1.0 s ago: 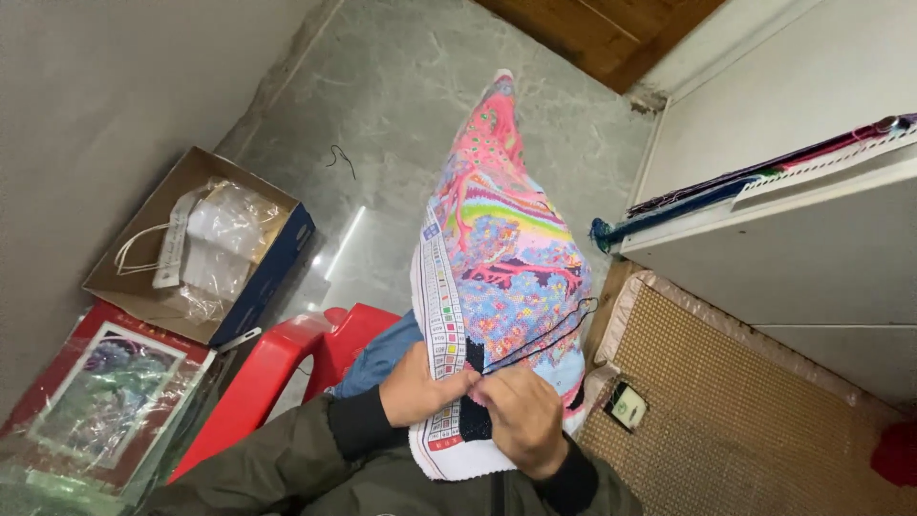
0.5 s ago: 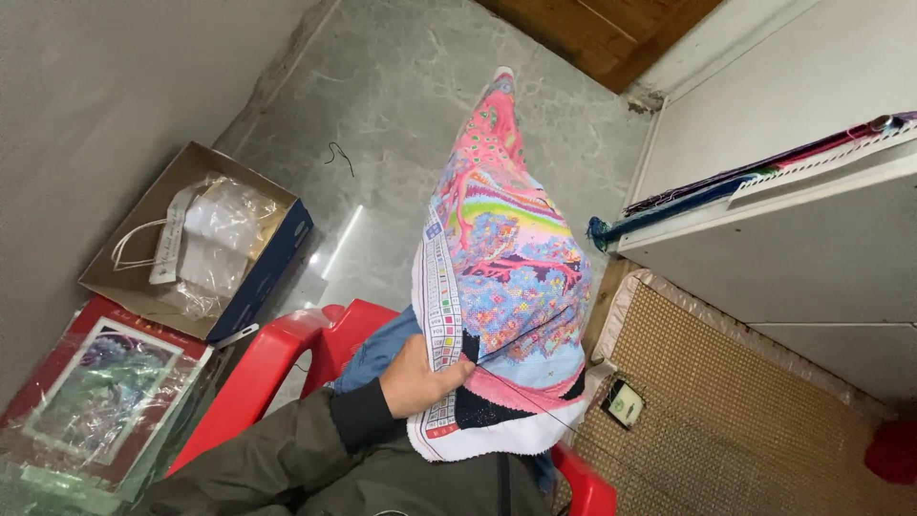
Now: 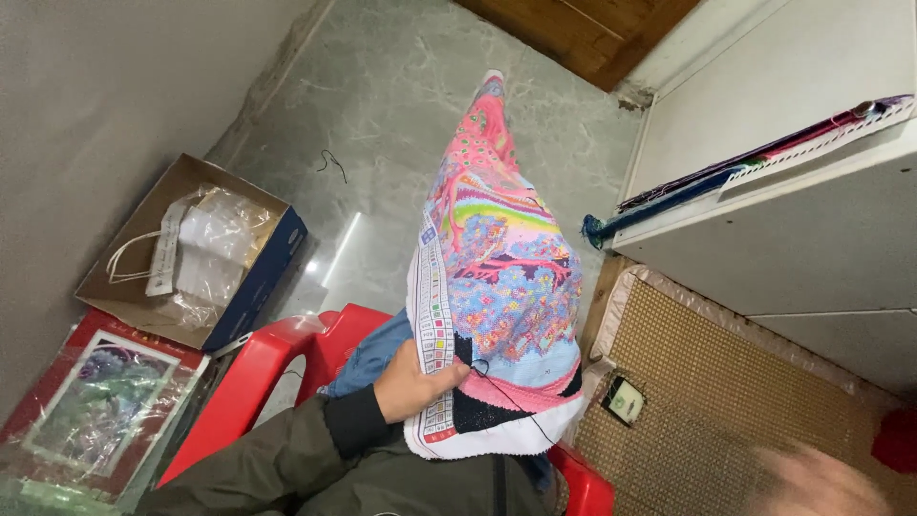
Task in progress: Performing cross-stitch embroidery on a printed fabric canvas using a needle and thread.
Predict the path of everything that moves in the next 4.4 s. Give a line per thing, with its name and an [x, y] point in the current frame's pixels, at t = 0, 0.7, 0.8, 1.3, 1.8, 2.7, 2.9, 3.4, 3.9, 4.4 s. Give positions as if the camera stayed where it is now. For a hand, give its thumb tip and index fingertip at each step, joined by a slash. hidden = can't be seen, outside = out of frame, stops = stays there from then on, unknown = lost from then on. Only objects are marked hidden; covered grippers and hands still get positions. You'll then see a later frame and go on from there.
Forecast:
needle with black thread: hidden [488, 426] [486, 430] [508, 397] [482, 375] [473, 374] stops
left hand: [465, 363]/[452, 369] [468, 378]/[449, 382] [468, 377]/[450, 384] [466, 373]/[452, 372] [468, 375]/[466, 359] [467, 377]/[444, 387] [462, 370]/[444, 382] [459, 366]/[463, 349] [461, 366]/[461, 352] [471, 384]/[463, 370]

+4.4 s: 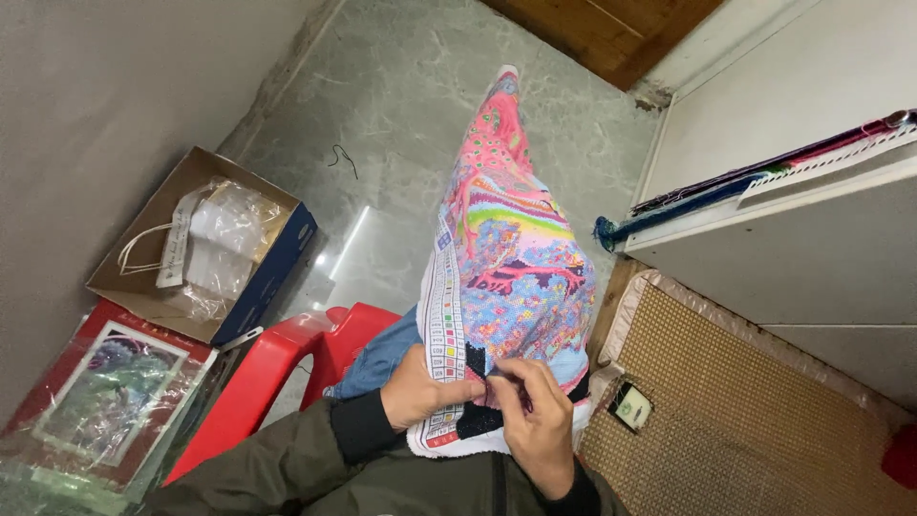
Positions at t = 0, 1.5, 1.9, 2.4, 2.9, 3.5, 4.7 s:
needle with black thread: [487, 381] [546, 299] [687, 266] [536, 334] [532, 337] stops
left hand: [484, 389]/[476, 374] [480, 366]/[477, 358] [478, 379]/[481, 335] [477, 382]/[481, 344] [474, 373]/[477, 352] [473, 371]/[474, 357] [473, 370]/[471, 363]
right hand: [494, 379]/[493, 372] [598, 257]/[593, 263] [797, 228]/[799, 243] [495, 359]/[508, 336] [506, 378]/[499, 366] [503, 376]/[493, 367] [493, 374]/[489, 369]

